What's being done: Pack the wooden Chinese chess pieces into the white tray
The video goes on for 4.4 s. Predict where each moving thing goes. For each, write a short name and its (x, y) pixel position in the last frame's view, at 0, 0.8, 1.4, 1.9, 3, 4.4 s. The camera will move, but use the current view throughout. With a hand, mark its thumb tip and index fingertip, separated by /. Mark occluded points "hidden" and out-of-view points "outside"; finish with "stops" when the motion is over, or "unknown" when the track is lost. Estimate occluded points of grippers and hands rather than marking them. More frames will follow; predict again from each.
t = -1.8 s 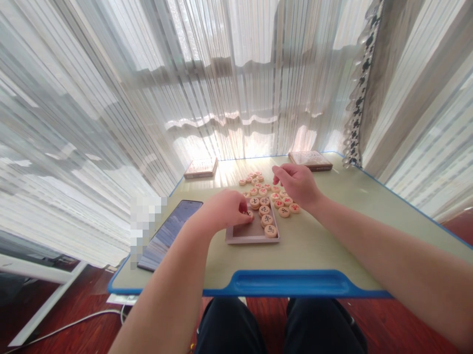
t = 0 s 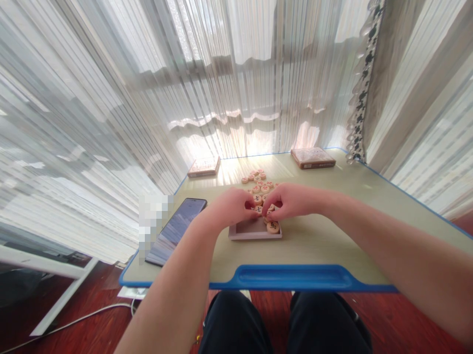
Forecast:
left hand: (257, 215)/(253, 214) (262, 219)/(248, 216) (265, 220)/(250, 216) (250, 191)/(245, 197) (244, 188)/(250, 191) (248, 192)/(251, 194)
right hand: (271, 217)/(264, 220) (274, 202)/(267, 206) (265, 192)/(271, 203) (279, 184)/(274, 182) (291, 212)/(276, 184) (284, 208)/(279, 203)

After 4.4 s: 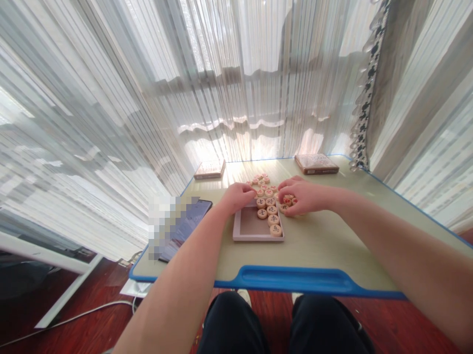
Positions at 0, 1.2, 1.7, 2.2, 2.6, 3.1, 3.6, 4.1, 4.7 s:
round wooden chess piece: (283, 206) (261, 209) (261, 212) stops
left hand: (253, 195)/(255, 197) (254, 196)/(253, 204) (252, 191)/(251, 200) (248, 186)/(249, 195) (248, 188)/(248, 196) (248, 189)/(247, 198) (237, 183)/(237, 187) (238, 178)/(242, 190) (241, 175)/(243, 188)
right hand: (288, 212)/(282, 207) (264, 214)/(261, 209) (264, 217)/(263, 211) (264, 218)/(264, 213) (262, 217)/(263, 216) (269, 198)/(269, 200) (292, 186)/(289, 188) (288, 196)/(286, 194) (291, 191)/(290, 188)

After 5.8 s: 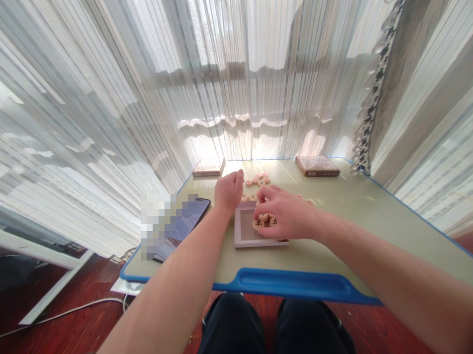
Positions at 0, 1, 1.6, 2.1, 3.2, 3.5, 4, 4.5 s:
left hand: (241, 170)/(243, 183) (246, 169)/(248, 186) (245, 174)/(247, 189) (246, 176)/(246, 190) (251, 193)/(250, 193) (246, 196)/(251, 193) (249, 194)/(251, 194) (260, 194)/(255, 197)
right hand: (260, 228)/(258, 223) (263, 230)/(265, 232) (266, 227)/(264, 230) (264, 217)/(261, 219) (265, 190)/(260, 185) (272, 189)/(268, 186) (289, 187)/(280, 187) (287, 182)/(282, 181)

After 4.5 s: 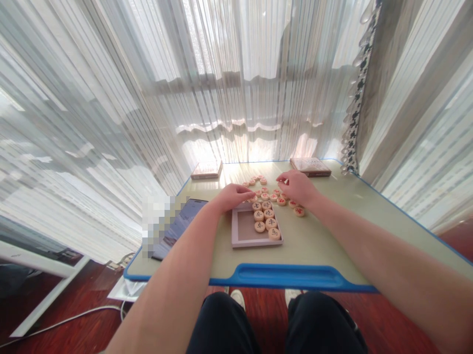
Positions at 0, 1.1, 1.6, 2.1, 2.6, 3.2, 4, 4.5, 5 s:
round wooden chess piece: hidden hidden hidden hidden (273, 198) (263, 200) (259, 227) (259, 225) (258, 223)
right hand: (281, 183)/(277, 182) (268, 195)/(266, 198) (274, 200)/(264, 200) (271, 202)/(268, 201) (272, 203)/(270, 201) (263, 203)/(258, 196) (257, 233)/(255, 230) (256, 231)/(257, 231) (255, 229)/(255, 228)

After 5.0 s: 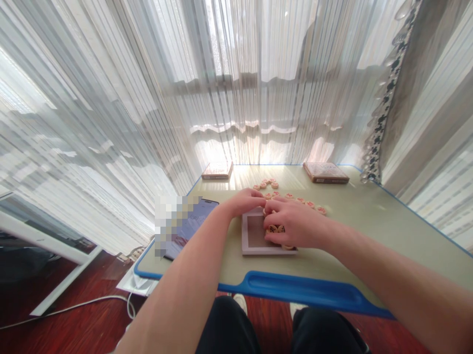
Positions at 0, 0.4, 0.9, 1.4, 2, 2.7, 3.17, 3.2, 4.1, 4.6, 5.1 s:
left hand: (266, 206)/(266, 209) (266, 208)/(268, 209) (270, 220)/(271, 209) (265, 213)/(270, 209) (266, 216)/(270, 210) (267, 218)/(271, 209) (266, 215)/(270, 209) (266, 215)/(270, 209) (278, 208)/(268, 211) (277, 208)/(268, 211) (265, 208)/(270, 208)
right hand: (267, 235)/(267, 234) (272, 231)/(269, 231) (277, 219)/(272, 225) (277, 217)/(272, 223) (278, 218)/(272, 223) (282, 207)/(277, 213) (287, 200)/(280, 204) (287, 200)/(281, 205) (286, 205)/(282, 211) stops

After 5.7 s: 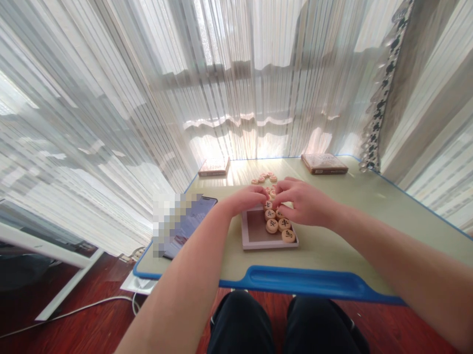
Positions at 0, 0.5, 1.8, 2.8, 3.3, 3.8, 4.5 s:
left hand: (265, 202)/(269, 203) (265, 205)/(269, 203) (265, 201)/(268, 203) (258, 192)/(265, 194) (259, 193)/(265, 196) (258, 194)/(265, 197) (258, 197)/(265, 197)
right hand: (280, 205)/(273, 211) (278, 207)/(270, 209) (279, 201)/(273, 203) (275, 208)/(269, 210) (276, 228)/(271, 228) (274, 228)/(271, 227) (276, 232)/(266, 233)

